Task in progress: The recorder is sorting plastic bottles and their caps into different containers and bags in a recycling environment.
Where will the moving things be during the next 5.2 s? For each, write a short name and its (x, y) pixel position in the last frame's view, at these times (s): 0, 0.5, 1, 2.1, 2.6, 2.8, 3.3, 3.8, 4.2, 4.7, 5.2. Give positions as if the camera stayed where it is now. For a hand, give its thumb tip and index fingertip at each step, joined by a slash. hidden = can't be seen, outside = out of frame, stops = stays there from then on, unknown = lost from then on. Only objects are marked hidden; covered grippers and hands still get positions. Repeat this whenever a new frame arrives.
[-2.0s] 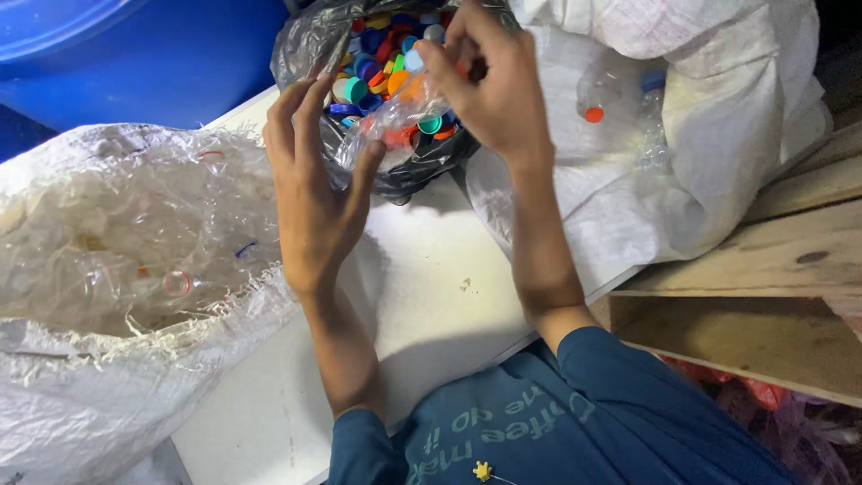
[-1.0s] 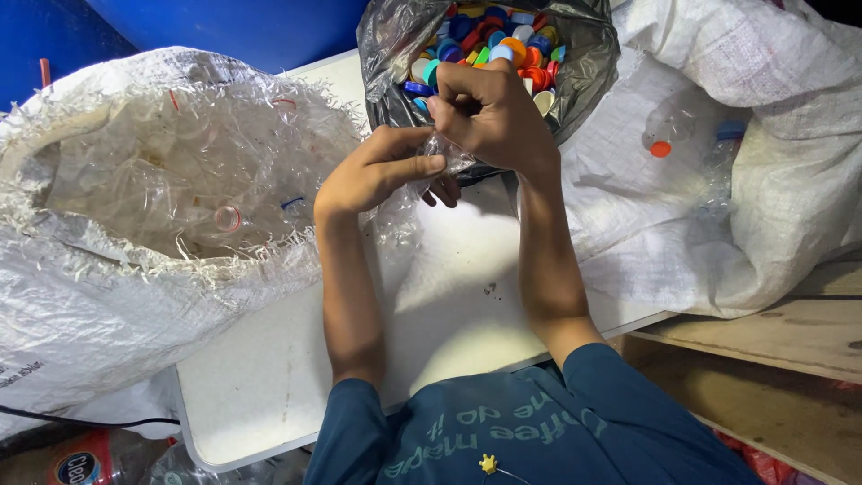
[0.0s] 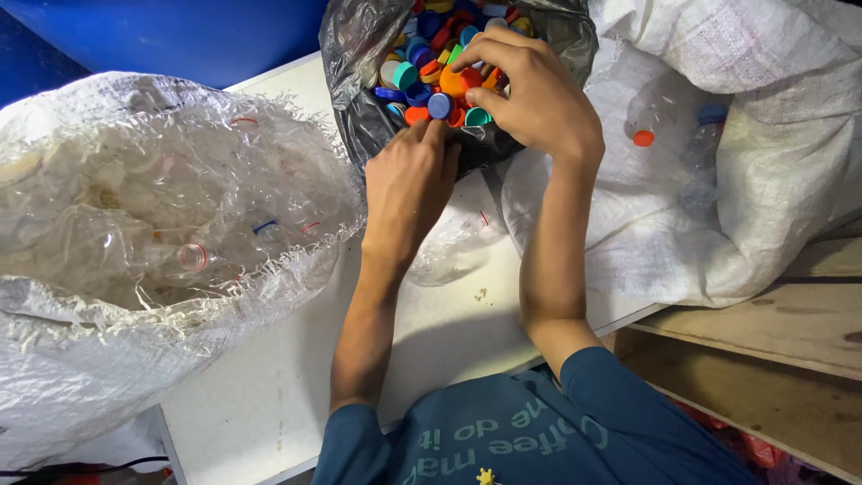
clear plastic bottle with red neck ring: (450, 244) (450, 244) (430, 256) (306, 176) (49, 222) (28, 285) hidden hidden hidden hidden hidden
frayed white woven sack of clear bottles: (148, 256) (148, 256) (148, 256) (148, 256) (148, 256) (34, 358) (34, 354) (63, 320) (73, 313) (77, 315) (39, 328)
left hand: (457, 145)/(441, 138) (440, 123)/(430, 98) (448, 244)/(441, 213) (327, 189)/(289, 159) (52, 311)/outside (21, 339)/outside outside (26, 333)/outside (116, 280)/outside (99, 307)/outside (67, 421)/(15, 426)
right hand: (463, 93)/(455, 68) (497, 68)/(475, 51) (498, 62)/(471, 50) (370, 209)/(315, 137) (189, 161)/(142, 143) (119, 209)/(55, 209) (87, 306)/(30, 316) (188, 119)/(177, 101) (216, 137)/(213, 109) (198, 161)/(186, 135) (212, 228)/(240, 222)

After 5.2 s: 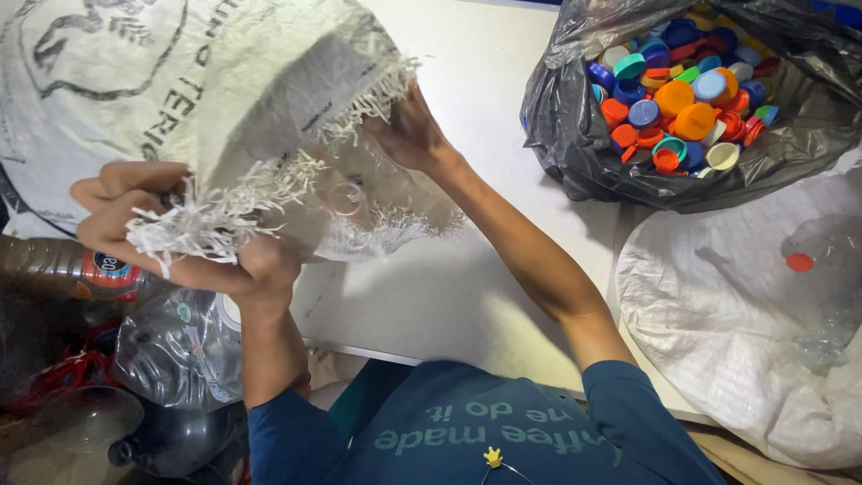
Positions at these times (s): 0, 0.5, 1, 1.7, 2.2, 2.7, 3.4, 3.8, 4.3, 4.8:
frayed white woven sack of clear bottles: (215, 121) (230, 115) (250, 117) (271, 126) (224, 142) (185, 159) (174, 157) (168, 147) (195, 141) (216, 149)
crumpled clear plastic bottle: hidden hidden hidden (484, 182) (458, 87) (394, 105) (340, 67) (399, 37) (473, 20) (438, 58)
left hand: (226, 238)/(172, 202) (259, 158)/(170, 114) (333, 194)/(245, 143) (408, 249)/(430, 220) (390, 220)/(400, 201) (421, 259)/(437, 246) (368, 224)/(384, 206) (305, 198)/(320, 188) (361, 195)/(358, 177) (373, 154)/(324, 120)
right hand: (363, 120)/(383, 129) (420, 53)/(442, 26) (485, 74)/(493, 51) (484, 207)/(497, 163) (433, 104)/(451, 55) (358, 118)/(366, 18) (321, 94)/(322, 33) (370, 51)/outside (440, 40)/outside (401, 75)/(432, 26)

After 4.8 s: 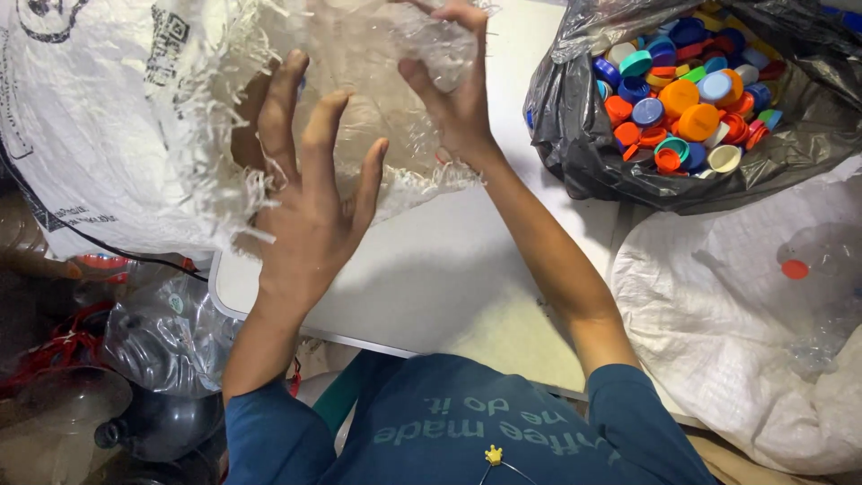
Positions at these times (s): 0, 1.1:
frayed white woven sack of clear bottles: (222, 121) (224, 140)
left hand: (378, 140)/(332, 100) (366, 342)/(347, 326)
right hand: (403, 64)/(436, 17) (380, 100)/(424, 4)

